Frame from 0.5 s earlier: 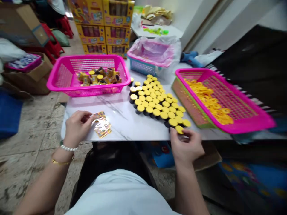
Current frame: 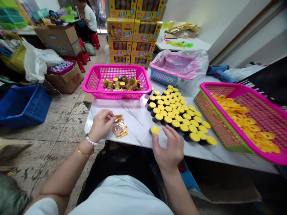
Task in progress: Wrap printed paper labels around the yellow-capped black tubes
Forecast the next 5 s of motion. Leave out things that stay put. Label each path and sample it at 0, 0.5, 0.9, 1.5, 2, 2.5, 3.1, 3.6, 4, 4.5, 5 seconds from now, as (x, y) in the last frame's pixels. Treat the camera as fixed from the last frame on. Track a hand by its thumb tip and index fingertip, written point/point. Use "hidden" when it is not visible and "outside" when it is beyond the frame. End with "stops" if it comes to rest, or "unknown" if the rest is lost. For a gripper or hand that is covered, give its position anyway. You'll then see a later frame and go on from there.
yellow-capped black tube: (154, 130) (154, 130) (154, 130) (154, 130) (154, 130) (154, 130) (153, 129) (151, 130) (149, 134) (146, 135) (140, 138)
printed yellow label sleeve: (117, 119) (134, 131) (130, 136) (133, 135) (131, 133) (128, 134) (133, 130) (137, 131) (137, 132) (141, 134) (138, 137)
left hand: (116, 117)/(114, 118) (134, 135)/(130, 133) (130, 135)/(127, 136) (124, 132)/(124, 136) (128, 136)/(127, 136) (128, 137)/(126, 135) (133, 130)/(127, 133) (138, 129)/(134, 131) (138, 129)/(133, 132) (136, 132)/(132, 123) (144, 141)/(143, 135)
right hand: (153, 134)/(159, 127) (134, 129)/(130, 128) (132, 132)/(128, 126) (135, 132)/(134, 145) (131, 135)/(132, 146) (128, 137)/(129, 143) (153, 131)/(152, 123) (153, 132)/(150, 125) (149, 131)/(148, 131) (143, 139)/(149, 131) (147, 143)/(146, 137)

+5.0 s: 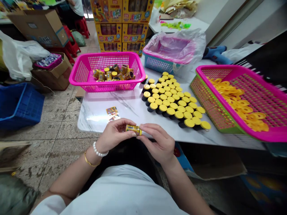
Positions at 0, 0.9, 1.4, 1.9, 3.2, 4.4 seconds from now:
yellow-capped black tube: (134, 130) (104, 72) (132, 116) (99, 72) hidden hidden
printed yellow label sleeve: (132, 130) (103, 72) (131, 115) (98, 72) hidden hidden
left hand: (138, 133)/(137, 127) (107, 69)/(104, 74) (127, 106)/(130, 117) (111, 74)/(107, 78) (134, 118)/(130, 117) (136, 124)/(134, 128)
right hand: (141, 134)/(139, 129) (146, 116)/(144, 112) (134, 115)/(132, 110) (153, 115)/(150, 111) (135, 119)/(135, 120) (140, 122)/(137, 128)

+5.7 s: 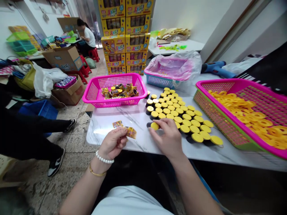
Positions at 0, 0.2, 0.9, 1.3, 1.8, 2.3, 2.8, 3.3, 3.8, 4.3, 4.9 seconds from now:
yellow-capped black tube: (153, 126) (151, 130) (144, 130) (144, 130) (143, 133) (135, 138) (134, 139) (133, 139) (136, 138) (135, 141) (131, 126)
printed yellow label sleeve: (131, 133) (134, 131) (135, 129) (134, 130) (133, 132) (129, 136) (132, 139) (131, 138) (135, 137) (133, 139) (130, 125)
left hand: (130, 130)/(127, 132) (131, 127)/(128, 130) (135, 127)/(133, 129) (133, 127)/(131, 130) (133, 128)/(130, 133) (136, 140)/(135, 130) (135, 140)/(135, 134) (137, 140)/(135, 139) (134, 134)/(136, 140) (136, 133)/(136, 145) (132, 114)/(128, 126)
right hand: (152, 126)/(152, 121) (157, 128)/(151, 124) (146, 128)/(146, 126) (144, 133)/(145, 127) (143, 137)/(145, 128) (141, 144)/(140, 134) (137, 144)/(137, 136) (139, 145)/(138, 135) (140, 142)/(140, 138) (138, 143)/(137, 138) (141, 138)/(141, 129)

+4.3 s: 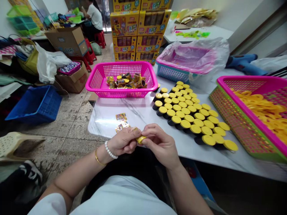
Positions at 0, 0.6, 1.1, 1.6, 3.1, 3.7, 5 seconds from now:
yellow-capped black tube: (139, 137) (137, 120) hidden hidden hidden hidden hidden
yellow-capped black tube: (175, 121) (175, 121) (175, 121) (175, 121) (175, 121) (175, 121) (152, 132)
printed yellow label sleeve: (138, 134) (136, 119) hidden hidden hidden hidden hidden
printed yellow label sleeve: hidden hidden (121, 118) (130, 113) (145, 133) (139, 132) (141, 130)
left hand: (142, 129)/(139, 141) (139, 107)/(133, 120) (123, 111)/(120, 110) (128, 113)/(126, 115) (143, 134)/(137, 135) (141, 135)/(137, 133) (142, 126)/(139, 130)
right hand: (143, 139)/(142, 134) (146, 134)/(147, 124) (156, 136)/(153, 134) (149, 131)/(145, 128) (144, 136)/(143, 140) (142, 134)/(142, 138) (157, 128)/(155, 129)

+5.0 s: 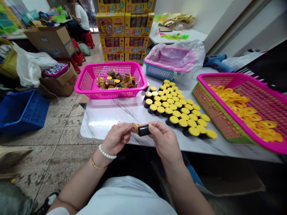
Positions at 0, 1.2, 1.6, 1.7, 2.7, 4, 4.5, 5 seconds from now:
yellow-capped black tube: (145, 130) (141, 136) (141, 135) (141, 136) (133, 135) (134, 134) (129, 133) (121, 62)
printed yellow label sleeve: (134, 128) (131, 131) (129, 132) (129, 133) (131, 134) (132, 134) (127, 132) (118, 61)
left hand: (135, 124)/(132, 128) (143, 142)/(137, 130) (138, 138)/(136, 130) (138, 138)/(136, 131) (137, 137)/(135, 132) (133, 127)/(134, 131) (130, 123)/(131, 129) (115, 120)/(114, 119)
right hand: (148, 124)/(147, 126) (143, 142)/(147, 133) (144, 140)/(146, 133) (145, 139)/(145, 136) (138, 142)/(139, 135) (137, 138)/(137, 134) (132, 136)/(131, 129) (122, 66)/(126, 52)

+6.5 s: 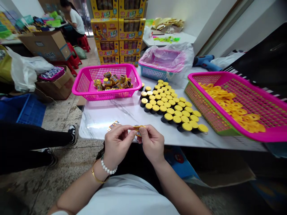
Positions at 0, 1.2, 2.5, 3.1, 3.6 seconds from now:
yellow-capped black tube: (167, 118) (167, 118) (148, 126) (146, 127) (138, 130)
printed yellow label sleeve: (138, 129) (135, 128) (137, 124) (135, 125) (131, 128)
left hand: (134, 131)/(133, 132) (135, 131)/(134, 130) (138, 120)/(136, 122) (137, 121)/(135, 125) (139, 134)/(137, 126)
right hand: (141, 127)/(137, 132) (139, 128)/(136, 132) (150, 124)/(152, 124) (144, 130)/(151, 124) (143, 136)/(142, 128)

